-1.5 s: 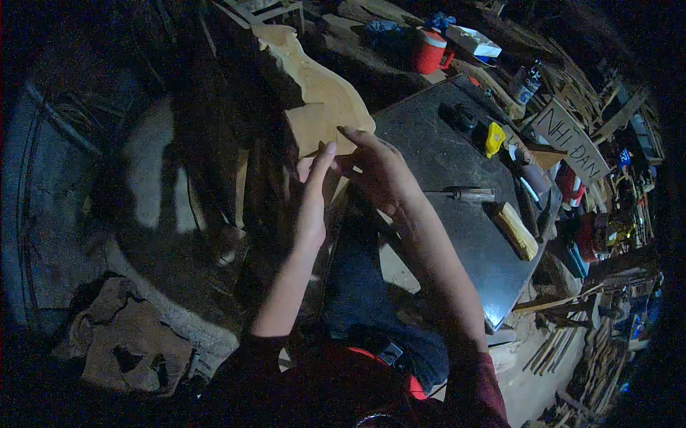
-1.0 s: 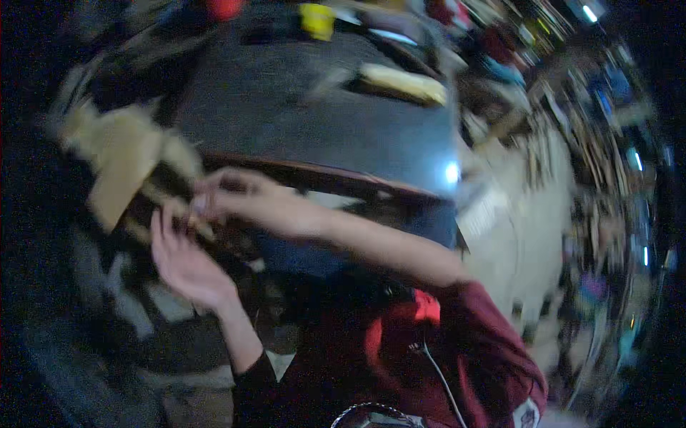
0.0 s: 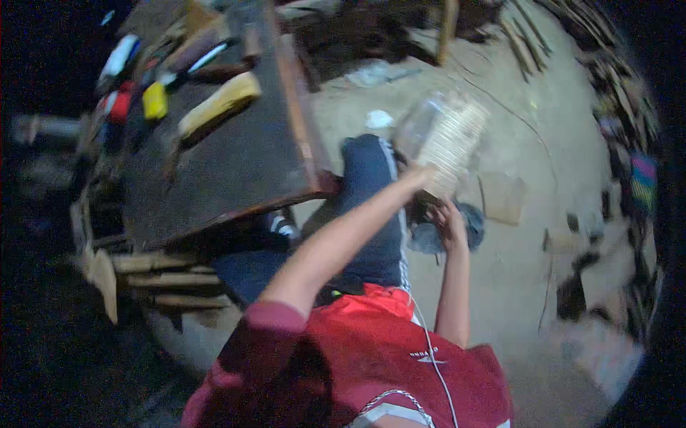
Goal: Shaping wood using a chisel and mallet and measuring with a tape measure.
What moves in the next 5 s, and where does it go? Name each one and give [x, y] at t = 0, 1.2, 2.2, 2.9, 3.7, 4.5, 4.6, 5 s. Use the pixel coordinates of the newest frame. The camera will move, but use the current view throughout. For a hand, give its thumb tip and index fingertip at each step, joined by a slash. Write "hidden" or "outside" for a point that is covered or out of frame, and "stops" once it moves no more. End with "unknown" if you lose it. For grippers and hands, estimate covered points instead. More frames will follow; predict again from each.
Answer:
rectangular wooden plank with a knot: [450, 144] [400, 157] [228, 177] stops
left hand: [437, 172]/[418, 166] [209, 217]/[251, 194] [182, 242]/[200, 239] [154, 219]/[164, 223] [170, 164]/[154, 150] [187, 160]/[174, 146] [184, 153]/[170, 138] [240, 273]/[238, 252]
right hand: [448, 200]/[439, 200] [524, 170]/[512, 162] [318, 111]/[316, 95] [278, 154]/[277, 132] [276, 120]/[259, 95] [274, 87]/[261, 75] [286, 76]/[268, 66] [266, 110]/[258, 77]

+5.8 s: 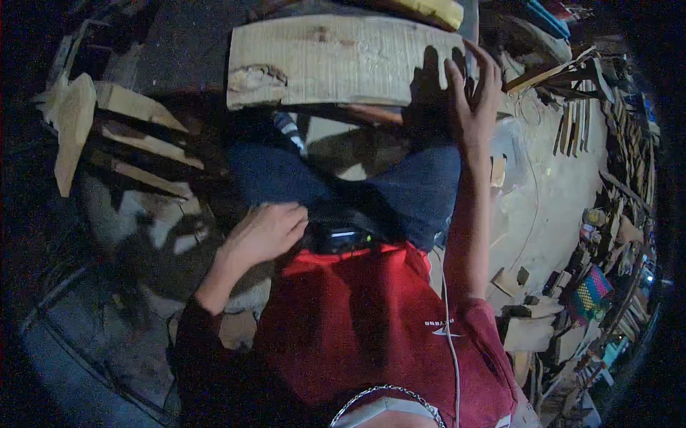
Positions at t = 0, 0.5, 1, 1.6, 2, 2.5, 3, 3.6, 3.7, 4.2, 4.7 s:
chisel with dark wooden handle: [273, 6] [273, 6] outside [467, 130] [469, 118] [464, 105] [466, 91] [462, 88] [465, 89] [458, 84] [453, 82]
yellowish wooden block mallet: [423, 10] [423, 10] outside [568, 129] [551, 187] [544, 176] [543, 175] [547, 175] [560, 189] [558, 173] [560, 164]
left hand: [305, 224]/[298, 221] [301, 171]/[294, 166] [284, 1]/outside [504, 175]/[506, 144] [506, 155]/[511, 131] [508, 139]/[502, 109] [505, 106]/[506, 95] [504, 108]/[504, 96] [503, 107]/[505, 96] [497, 104]/[501, 94] [486, 98]/[494, 91]
right hand: [454, 62]/[470, 44] [450, 51]/[467, 22] [435, 16]/outside [551, 141]/[534, 127] [546, 202]/[536, 184] [535, 192]/[521, 175] [536, 215]/[532, 193] [540, 194]/[525, 181] [540, 196]/[522, 176] [545, 190]/[531, 171] [540, 188]/[526, 166]

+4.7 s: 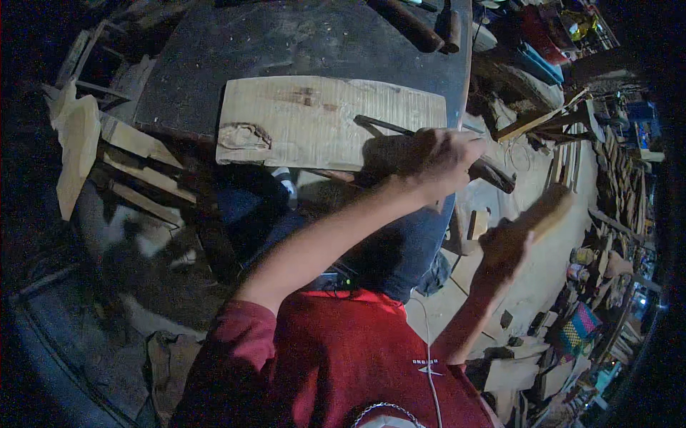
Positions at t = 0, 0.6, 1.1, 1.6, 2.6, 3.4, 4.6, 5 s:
chisel with dark wooden handle: [437, 147] [442, 141] [427, 131] [426, 125] [442, 137] [434, 133] [437, 133] [438, 127]
yellowish wooden block mallet: [531, 223] [544, 237] [499, 205] [559, 220] [524, 204] [561, 221] [561, 221] [573, 243]
left hand: [468, 161]/[475, 154] [475, 159]/[476, 151] [467, 152]/[468, 141] [467, 142]/[464, 135] [482, 146]/[489, 135] [467, 154]/[476, 128] [473, 152]/[477, 130] [470, 141]/[476, 127]
right hand: [515, 242]/[504, 221] [530, 247]/[526, 226] [509, 225]/[500, 218] [533, 227]/[538, 214] [522, 224]/[506, 216] [553, 247]/[547, 215] [555, 244]/[544, 211] [546, 238]/[560, 222]

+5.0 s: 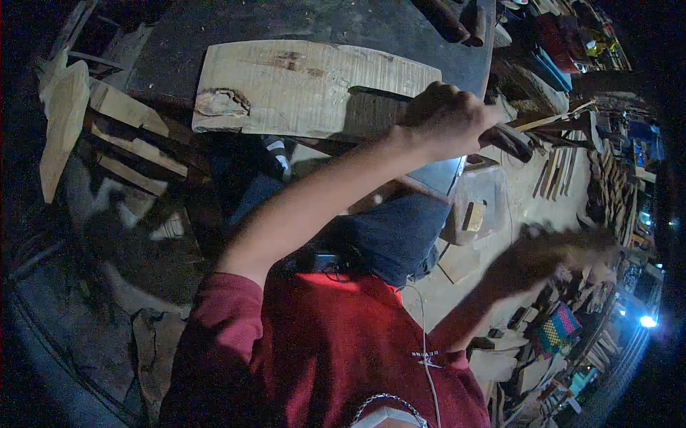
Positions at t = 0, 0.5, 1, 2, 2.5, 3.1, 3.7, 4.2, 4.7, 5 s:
chisel with dark wooden handle: [445, 114] [441, 115] [443, 121] [447, 108] [445, 107] [439, 110] [427, 104] [425, 100] [430, 109] [412, 109]
yellowish wooden block mallet: [568, 248] [537, 196] [536, 207] [558, 218] [566, 216] [532, 209] [501, 191] [499, 182] [478, 185] [475, 176]
left hand: [476, 134]/[484, 120] [483, 135]/[482, 118] [480, 139]/[486, 129] [495, 133]/[481, 114] [490, 131]/[478, 112] [466, 135]/[466, 123] [456, 126]/[460, 117] [459, 124]/[462, 114] [446, 125]/[447, 115] [432, 127]/[435, 113]
right hand: [542, 240]/[556, 225] [528, 218]/[513, 198] [528, 228]/[513, 203] [532, 224]/[525, 207] [535, 226]/[537, 196] [516, 220]/[505, 197] [499, 210]/[492, 188] [505, 203]/[488, 185] [492, 204]/[470, 198] [475, 197]/[463, 175]

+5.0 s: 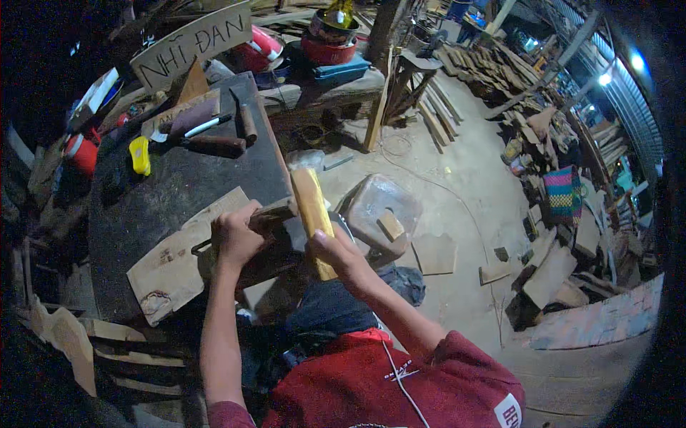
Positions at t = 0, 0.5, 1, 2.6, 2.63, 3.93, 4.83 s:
chisel with dark wooden handle: [247, 225] [270, 226] [268, 226] stops
yellowish wooden block mallet: [314, 221] [374, 221] [371, 239] [372, 238] [372, 238] [373, 223] [381, 234]
left hand: [267, 222]/[261, 213] [300, 214]/[290, 207] [293, 219]/[289, 207] [299, 216]/[289, 205] [300, 216]/[291, 205] [288, 214]/[278, 209] [289, 218]/[285, 206]
right hand: [321, 235]/[312, 227] [374, 242]/[354, 233] [367, 249]/[354, 237] [375, 245]/[361, 234] [374, 247]/[359, 236] [360, 255]/[362, 236] [375, 252]/[367, 232]

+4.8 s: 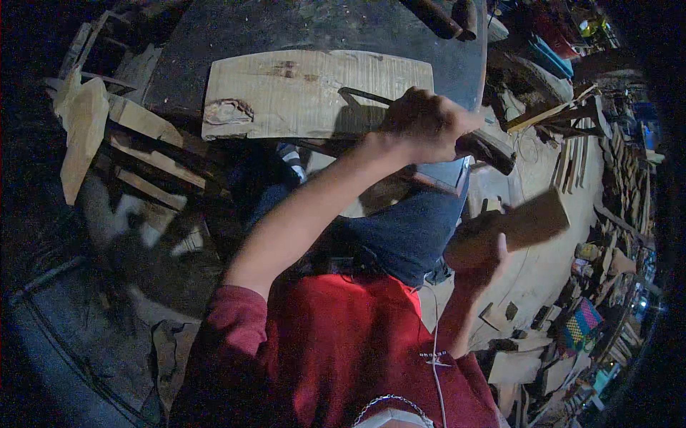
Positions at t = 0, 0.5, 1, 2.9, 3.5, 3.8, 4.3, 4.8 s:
chisel with dark wooden handle: [432, 122] [435, 118] [432, 111] [416, 105] [415, 101] [413, 102] [406, 96] [411, 101]
yellowish wooden block mallet: [510, 229] [535, 238] [529, 231] [485, 196] [521, 192] [513, 189] [499, 193] [497, 192]
left hand: [464, 140]/[469, 126] [470, 138]/[468, 125] [465, 128]/[469, 114] [452, 127]/[454, 115] [441, 122]/[446, 110] [445, 125]/[446, 110] [437, 116]/[445, 107] [443, 120]/[448, 109]
right hand: [495, 240]/[499, 214] [533, 233]/[515, 202] [538, 228]/[528, 219] [499, 203]/[487, 189] [520, 188]/[501, 176] [520, 191]/[498, 178] [502, 192]/[483, 180] [496, 190]/[482, 184]

